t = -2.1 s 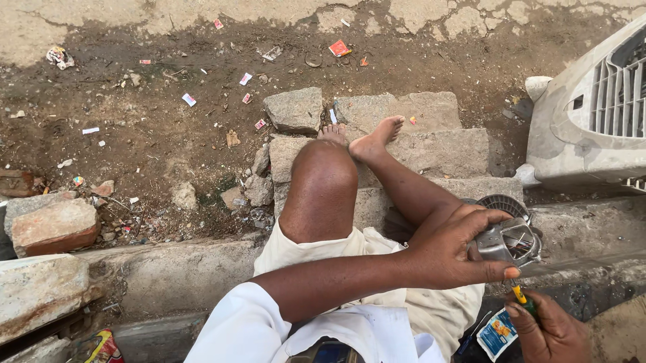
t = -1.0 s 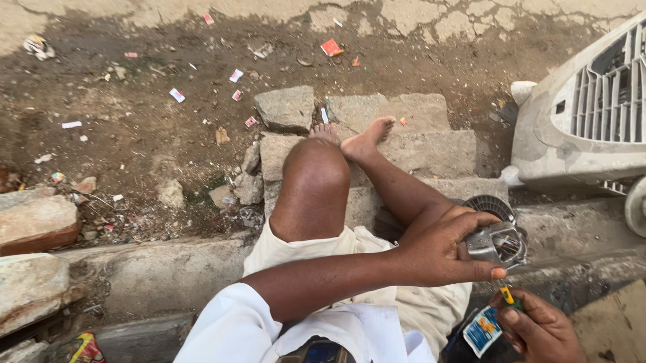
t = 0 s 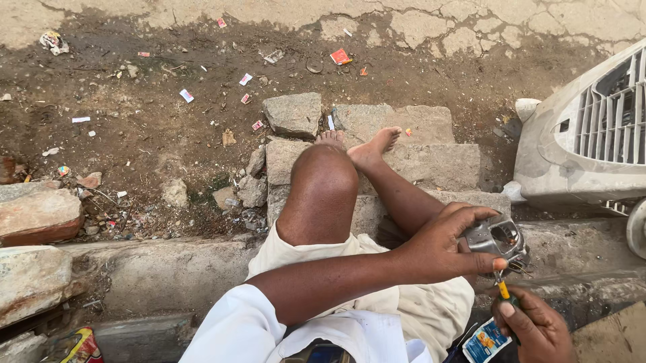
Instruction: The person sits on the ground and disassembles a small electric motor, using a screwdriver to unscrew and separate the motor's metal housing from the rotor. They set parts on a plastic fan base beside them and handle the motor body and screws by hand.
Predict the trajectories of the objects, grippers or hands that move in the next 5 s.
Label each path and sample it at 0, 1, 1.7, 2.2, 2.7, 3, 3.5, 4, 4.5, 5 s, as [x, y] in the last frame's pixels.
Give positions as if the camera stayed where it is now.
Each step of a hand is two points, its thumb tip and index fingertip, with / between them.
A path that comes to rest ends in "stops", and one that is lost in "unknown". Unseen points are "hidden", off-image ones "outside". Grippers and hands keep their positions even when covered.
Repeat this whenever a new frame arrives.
silver metal motor end housing: [493, 238] [491, 241] [497, 256] [494, 245] [493, 245] [484, 230] [450, 213] [457, 228] [469, 256] [461, 253]
green and yellow screwdriver: [506, 294] [511, 292] [507, 308] [516, 298] [517, 296] [510, 282] [488, 298] [479, 285] [473, 293] [463, 301]
left hand: [504, 269]/[494, 216] [498, 272]/[483, 221] [503, 292]/[494, 236] [502, 278]/[489, 224] [501, 276]/[486, 226] [488, 246]/[481, 209] [427, 183]/[463, 200] [449, 240]/[464, 211] [459, 291]/[483, 223] [452, 287]/[479, 220]
right hand: [505, 305]/[496, 291] [494, 284]/[516, 279] [504, 319]/[498, 301] [502, 298]/[521, 287] [504, 293]/[523, 289] [500, 288]/[520, 274] [476, 307]/[485, 291] [475, 299]/[479, 285] [469, 305]/[465, 290] [455, 316]/[461, 300]

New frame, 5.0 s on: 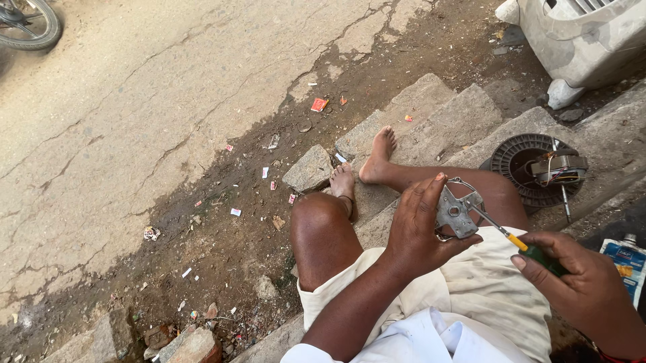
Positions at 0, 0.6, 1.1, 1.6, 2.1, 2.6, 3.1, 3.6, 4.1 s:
silver metal motor end housing: [457, 210] [450, 202] [435, 197] [435, 198] [435, 200] [434, 198] [434, 200] [430, 195] [485, 205]
green and yellow screwdriver: [522, 246] [547, 245] [495, 229] [479, 226] [477, 226] [474, 227] [473, 222] [473, 217] [583, 237]
left hand: [480, 243]/[443, 175] [466, 228]/[424, 165] [398, 183]/[442, 178] [399, 185]/[442, 178] [401, 187]/[440, 179] [407, 193]/[434, 171] [402, 189]/[438, 178] [410, 194]/[432, 171] [497, 238]/[478, 180]
right hand: [521, 266]/[522, 245] [548, 268]/[549, 242] [513, 253]/[518, 231] [499, 248]/[501, 223] [495, 249]/[499, 227] [489, 249]/[501, 237] [487, 248]/[496, 237] [493, 228]/[492, 213] [603, 247]/[584, 241]

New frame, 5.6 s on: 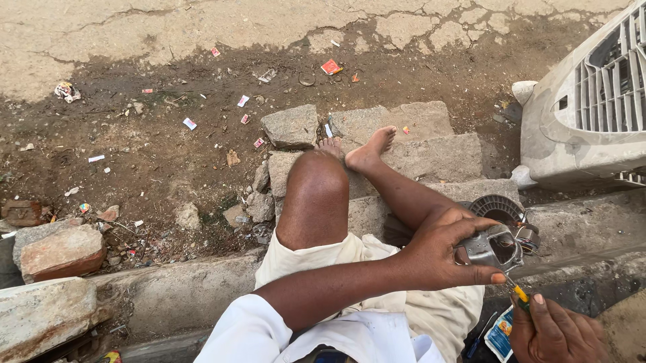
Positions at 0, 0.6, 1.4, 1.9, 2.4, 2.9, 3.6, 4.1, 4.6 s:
silver metal motor end housing: [492, 248] [484, 238] [489, 241] [488, 235] [488, 248] [478, 248] [479, 249] [467, 235] [441, 216]
green and yellow screwdriver: [523, 297] [517, 285] [516, 290] [514, 291] [520, 294] [517, 309] [515, 292] [523, 286] [485, 266]
left hand: [498, 287]/[495, 229] [492, 271]/[483, 217] [496, 277]/[485, 217] [497, 283]/[486, 199] [492, 292]/[497, 214] [477, 280]/[493, 215] [470, 282]/[492, 218] [466, 262]/[464, 197] [416, 190]/[453, 199]
right hand: [522, 308]/[537, 300] [510, 294]/[532, 279] [509, 301]/[520, 280] [512, 306]/[514, 284] [516, 308]/[519, 287] [512, 325]/[526, 304] [512, 312]/[530, 288] [514, 306]/[528, 286] [494, 294]/[503, 277]

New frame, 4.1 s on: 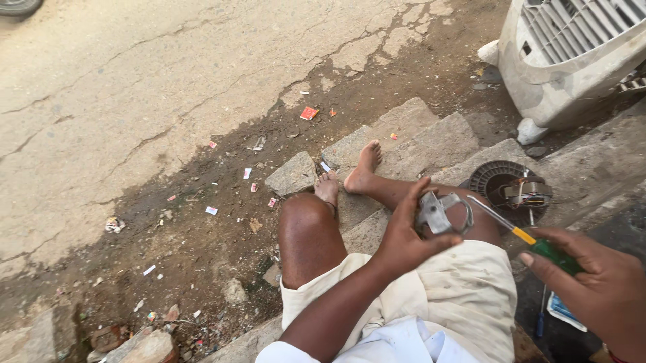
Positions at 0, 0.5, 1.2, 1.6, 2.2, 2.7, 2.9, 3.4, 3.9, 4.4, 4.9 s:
silver metal motor end housing: [444, 213] [420, 205] [419, 206] [419, 207] [423, 211] [422, 209] [418, 207] [419, 207] [417, 203] [418, 205] [415, 199]
green and yellow screwdriver: [529, 239] [479, 234] [475, 233] [473, 232] [470, 233] [464, 234] [464, 231] [458, 229] [466, 220] [463, 222] [464, 216]
left hand: [453, 239]/[428, 180] [385, 192]/[426, 186] [387, 193]/[428, 185] [396, 200]/[423, 192] [406, 213]/[428, 190] [404, 208]/[425, 188] [401, 204]/[424, 189] [399, 199]/[424, 191] [399, 200]/[421, 187] [401, 199]/[421, 186] [396, 191]/[417, 180]
right hand: [528, 262]/[535, 238] [498, 258]/[501, 238] [489, 256]/[494, 233] [484, 248]/[494, 235] [491, 243]/[485, 239] [474, 250]/[479, 245] [471, 250]/[479, 237] [485, 258]/[472, 234] [478, 238]/[486, 214] [473, 242]/[478, 225] [491, 245]/[477, 217]

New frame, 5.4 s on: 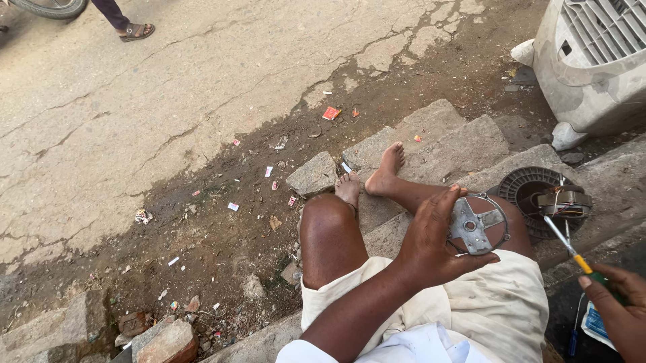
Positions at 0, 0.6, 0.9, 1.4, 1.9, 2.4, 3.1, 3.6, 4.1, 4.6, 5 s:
silver metal motor end housing: [475, 225] [476, 226] [476, 226] [476, 231] [450, 224] [452, 239] [457, 240] [472, 246] [504, 256] [508, 264] [510, 276]
green and yellow screwdriver: [586, 268] [575, 273] [576, 276] [586, 292] outside outside [577, 357] stops
left hand: [494, 263]/[456, 190] [495, 266]/[460, 209] [493, 267]/[462, 215] [491, 265]/[467, 212] [447, 235]/[436, 202] [430, 216]/[461, 228] [435, 214]/[466, 229] [463, 233]/[472, 229] [506, 290]/[500, 210] [507, 302]/[513, 219] [510, 319]/[523, 226]
right hand: [586, 281]/[598, 273] [574, 284]/[583, 274] [572, 286]/[580, 278] [574, 301]/[578, 292] outside outside [557, 339]/[558, 338] [542, 290]/[542, 269] [510, 295]/[526, 231] [511, 297]/[513, 235] [508, 308]/[508, 242]

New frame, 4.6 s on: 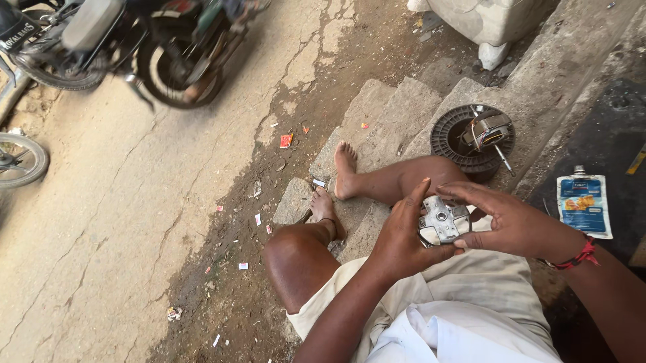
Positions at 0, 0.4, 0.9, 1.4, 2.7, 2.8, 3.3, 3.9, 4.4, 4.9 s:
silver metal motor end housing: [443, 219] [453, 227] [458, 223] [418, 204] [372, 178] [373, 177] [373, 173] [376, 170] [378, 172] [382, 175]
motor body with copper windings and shaft: [488, 131] [488, 131] [488, 131] [488, 131] [513, 136] [515, 134] [515, 131] [534, 113] [515, 88] [505, 111]
left hand: [458, 253]/[426, 178] [467, 268]/[437, 180] [469, 259]/[440, 176] [428, 225]/[393, 162] [374, 186]/[345, 154] [376, 186]/[345, 154] [376, 180]/[347, 153] [379, 175]/[351, 151] [382, 177]/[353, 152] [385, 179]/[356, 153]
right hand: [458, 247]/[438, 190] [467, 256]/[444, 195] [468, 250]/[450, 192] [459, 178]/[452, 145] [483, 143]/[514, 107] [487, 142]/[515, 114] [489, 142]/[506, 119] [515, 119]/[530, 84] [497, 105]/[530, 53] [483, 126]/[519, 82]

